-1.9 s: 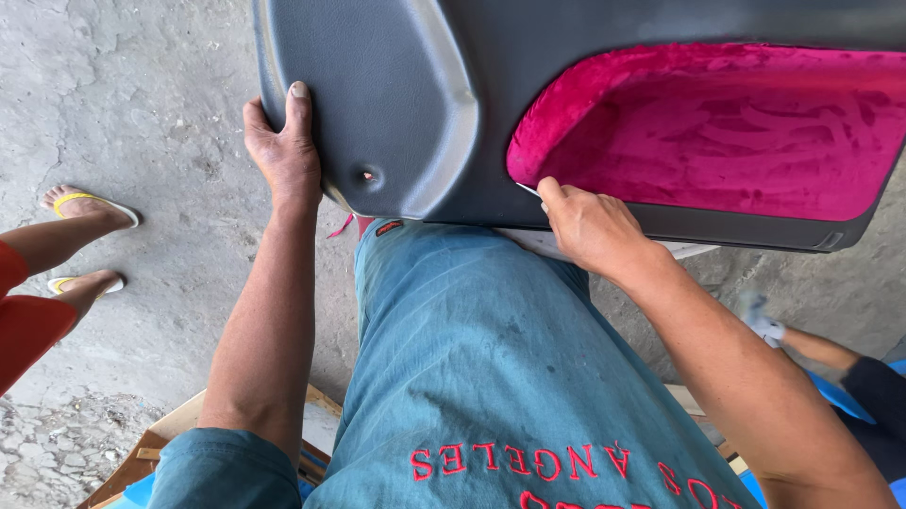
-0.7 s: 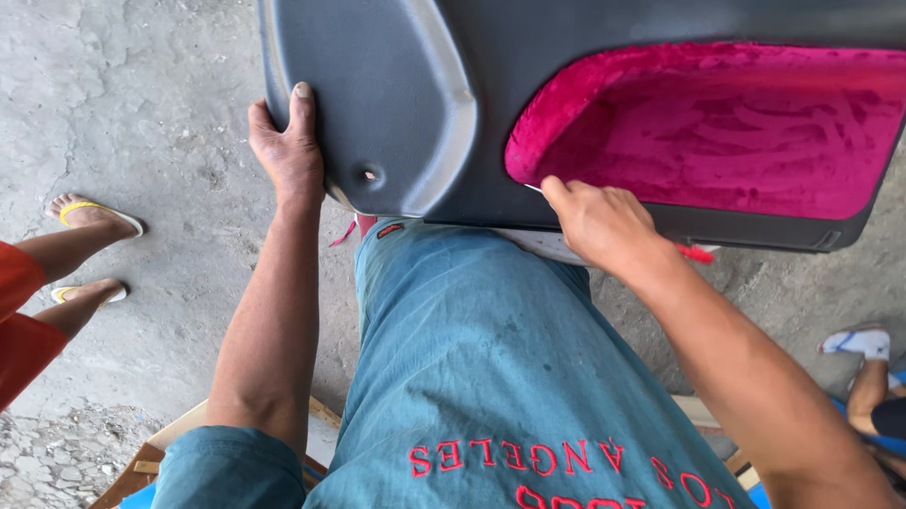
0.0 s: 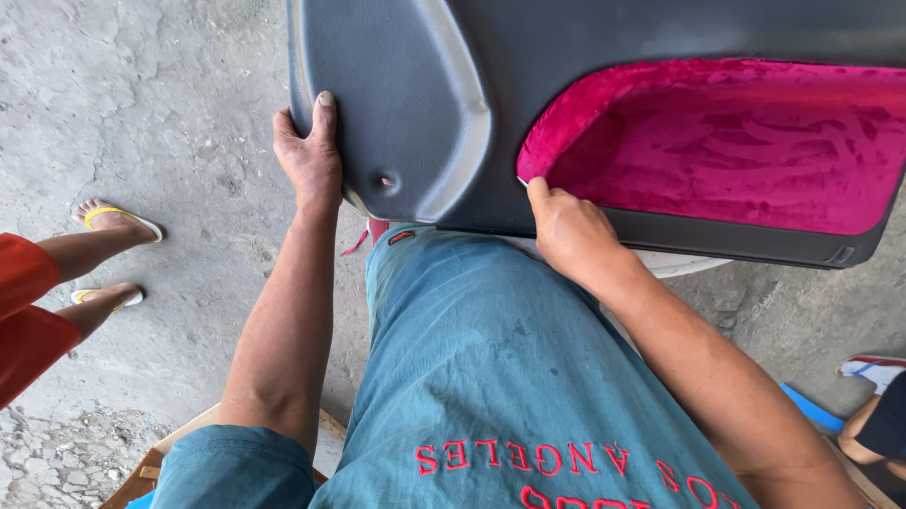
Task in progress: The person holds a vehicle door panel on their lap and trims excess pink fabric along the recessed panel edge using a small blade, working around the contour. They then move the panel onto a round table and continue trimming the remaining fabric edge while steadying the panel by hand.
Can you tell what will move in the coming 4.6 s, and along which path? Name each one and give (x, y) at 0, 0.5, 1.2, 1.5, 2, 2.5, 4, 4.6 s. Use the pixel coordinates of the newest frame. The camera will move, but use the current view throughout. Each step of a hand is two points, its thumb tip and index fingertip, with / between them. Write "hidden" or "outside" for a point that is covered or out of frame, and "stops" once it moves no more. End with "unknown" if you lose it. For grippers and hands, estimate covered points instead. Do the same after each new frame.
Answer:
grey car door panel with pink fabric insert: (595, 93) (598, 91) (607, 85) (602, 73) (597, 68) (593, 78) (579, 65) (592, 57)
red-handled scissors: (573, 226) (626, 225) (601, 261) (602, 266) (670, 199) (641, 204) (622, 197) (596, 261)
left hand: (322, 77)/(313, 90) (318, 80)/(310, 95) (581, 146)/(591, 98) (595, 122)/(568, 73) (558, 200)/(538, 140) (552, 223)/(545, 161) (393, 147)/(363, 126) (395, 156)/(367, 140)
right hand: (547, 212)/(542, 195) (558, 209)/(549, 200) (579, 245)/(585, 236) (584, 251)/(590, 242) (647, 178)/(657, 167) (619, 191)/(627, 181) (608, 133)/(620, 120) (577, 200)/(586, 192)

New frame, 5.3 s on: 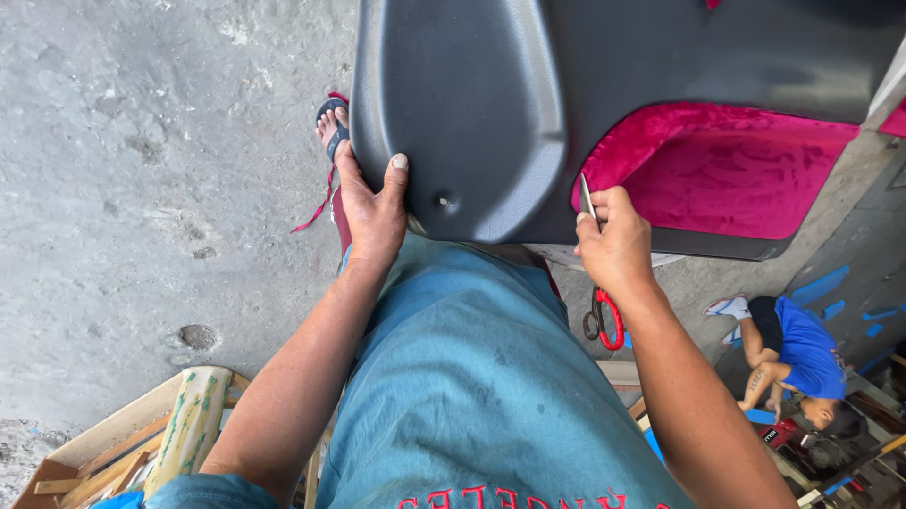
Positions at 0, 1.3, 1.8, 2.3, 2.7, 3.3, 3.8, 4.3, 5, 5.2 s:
grey car door panel with pink fabric insert: (616, 96) (610, 104) (614, 95) (603, 102) (568, 94) (547, 83) (563, 104) (572, 102) (589, 93) (576, 92)
red-handled scissors: (599, 264) (584, 257) (597, 269) (603, 313) (630, 286) (680, 251) (684, 218) (700, 207) (703, 204) (707, 211)
left hand: (400, 157)/(367, 132) (391, 155)/(345, 124) (394, 145)/(345, 113) (538, 211)/(544, 166) (483, 206)/(476, 155) (460, 176)/(445, 145) (511, 204)/(491, 173) (537, 189)/(529, 146) (646, 152)/(618, 124) (626, 160)/(589, 119)
right hand: (581, 215)/(590, 201) (570, 205)/(579, 194) (569, 219)/(576, 206) (586, 277)/(591, 258) (618, 281)/(623, 262) (669, 249)/(675, 230) (671, 218)/(675, 199) (687, 206)/(693, 188) (692, 205)/(698, 186) (696, 210)/(702, 192)

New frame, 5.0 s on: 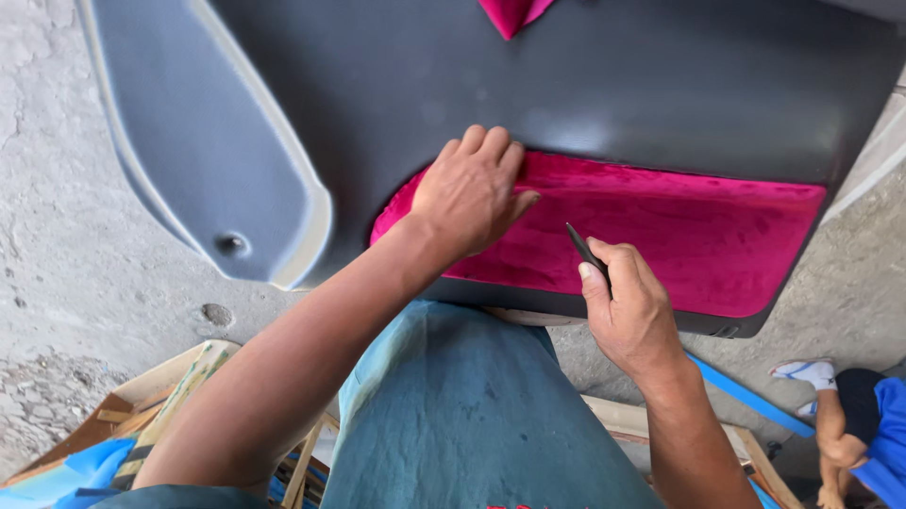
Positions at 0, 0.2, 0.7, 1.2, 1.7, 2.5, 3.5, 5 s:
grey car door panel with pink fabric insert: (495, 124) (491, 122) (509, 128) (516, 127) (499, 130) stops
red-handled scissors: (597, 269) (609, 276) (603, 285) (612, 286) (710, 255) (703, 255) (719, 251) (673, 287)
left hand: (536, 199)/(511, 163) (514, 206)/(479, 156) (547, 212)/(546, 156) (568, 218)/(571, 157) (556, 195)/(586, 155) (567, 198)/(601, 158) (572, 191)/(601, 159) (608, 177)/(619, 142)
right hand: (584, 267)/(594, 246) (596, 273)/(606, 253) (592, 284)/(604, 266) (603, 285)/(614, 269) (639, 215)/(647, 195) (631, 206)/(633, 201) (643, 204)/(648, 189) (665, 285)/(672, 268)

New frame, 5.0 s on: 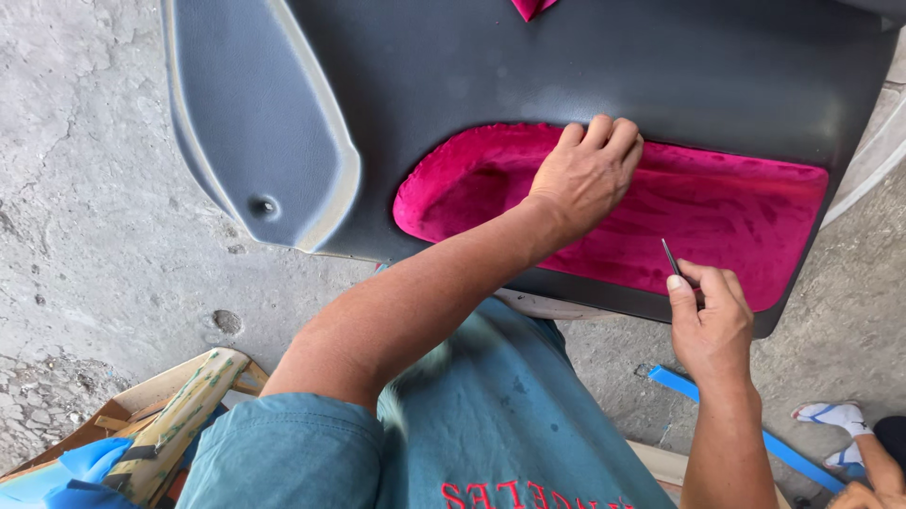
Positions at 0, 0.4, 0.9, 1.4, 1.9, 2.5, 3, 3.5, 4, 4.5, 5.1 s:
grey car door panel with pink fabric insert: (517, 113) (517, 113) (502, 104) (526, 104) (519, 114) (495, 118) (474, 123) (478, 120) (493, 120) (491, 120) (507, 120)
red-handled scissors: (684, 281) (661, 276) (632, 273) (619, 291) (646, 293) (646, 250) (641, 231) (632, 230) (619, 244) (614, 246) (622, 253)
left hand: (619, 171)/(629, 138) (510, 172)/(497, 123) (533, 171)/(512, 130) (517, 176)/(510, 126) (491, 180)/(490, 126) (458, 235)/(426, 189) (462, 251)/(426, 203) (475, 239)/(437, 186) (478, 214)/(444, 172) (513, 208)/(465, 152) (496, 209)/(437, 167)
right hand: (676, 279)/(683, 263) (652, 272)/(659, 257) (623, 268)/(630, 250) (611, 283)/(618, 270) (636, 286)/(642, 273) (634, 249)/(640, 233) (628, 232)/(632, 212) (617, 230)/(622, 211) (606, 241)/(610, 225) (600, 241)/(604, 225) (608, 247)/(613, 232)

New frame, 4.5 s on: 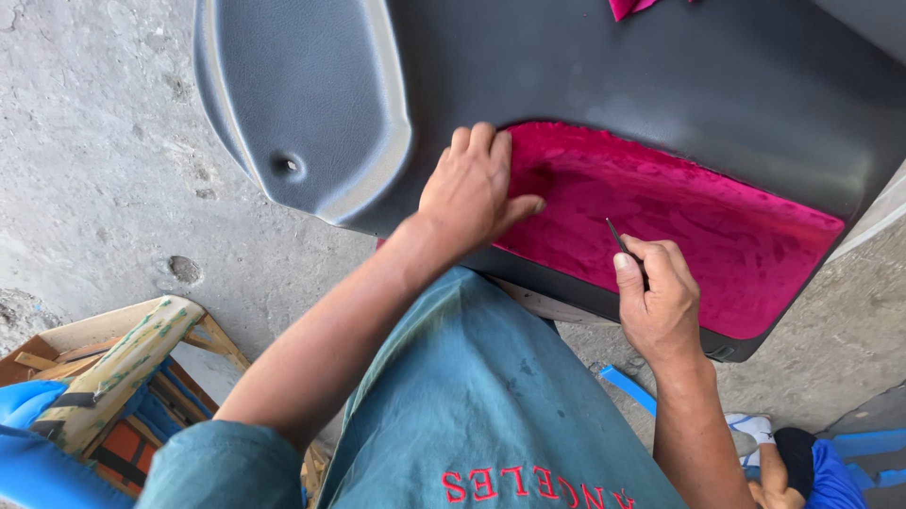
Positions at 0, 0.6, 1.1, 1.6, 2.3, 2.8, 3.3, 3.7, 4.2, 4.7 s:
grey car door panel with pink fabric insert: (545, 116) (551, 117) (548, 125) (553, 116) (554, 92) (532, 86) (516, 69) (530, 79) (531, 87) (548, 142)
red-handled scissors: (633, 262) (637, 269) (631, 257) (641, 249) (599, 285) (607, 298) (577, 331) (628, 310) (569, 311) (589, 307)
left hand: (539, 208)/(500, 141) (520, 205)/(464, 150) (452, 220)/(436, 170) (453, 224)/(425, 178) (507, 133)/(515, 85) (548, 165)/(553, 126) (552, 162)/(551, 128) (504, 138)/(508, 103) (503, 130)/(516, 92) (540, 133)/(532, 85)
right hand: (621, 255)/(626, 239) (625, 261)/(632, 248) (621, 251)/(627, 240) (630, 243)/(634, 230) (574, 253)/(579, 242) (602, 280)/(601, 279) (575, 317)/(577, 307) (628, 296)/(626, 296) (571, 296)/(570, 291) (587, 294)/(589, 287)

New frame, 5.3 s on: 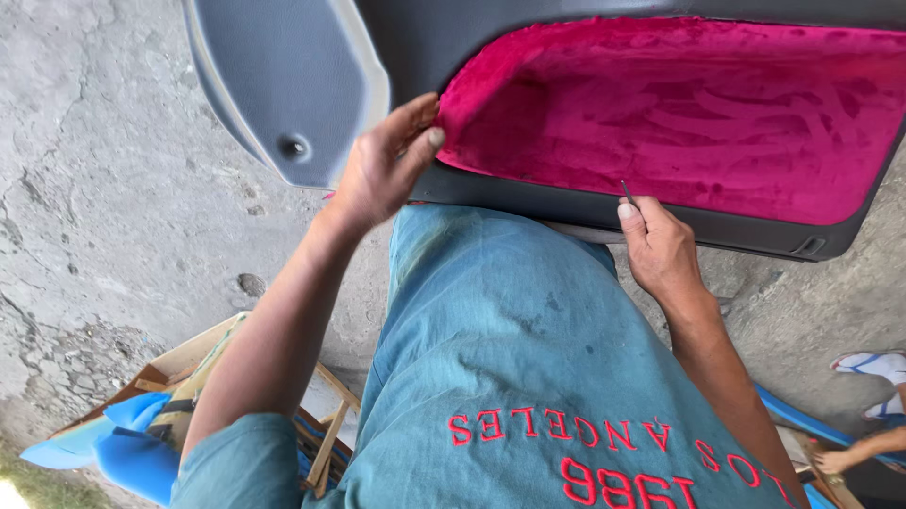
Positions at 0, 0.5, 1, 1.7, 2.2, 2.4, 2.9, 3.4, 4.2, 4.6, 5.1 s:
red-handled scissors: (641, 219) (650, 208) (640, 204) (658, 203) (677, 203) stops
left hand: (443, 143)/(434, 99) (501, 223)/(524, 175) (571, 227)/(608, 169) (440, 188)/(439, 133) (459, 175)/(434, 119) (454, 184)/(439, 123) (444, 161)/(442, 143) (444, 159)/(443, 114) (458, 123)/(459, 96) (453, 114)/(457, 98) (451, 108)/(458, 91)
right hand: (626, 208)/(627, 204) (626, 189)/(641, 198) (622, 181)/(633, 198) (640, 181)/(649, 197) (654, 176)/(667, 189) stops

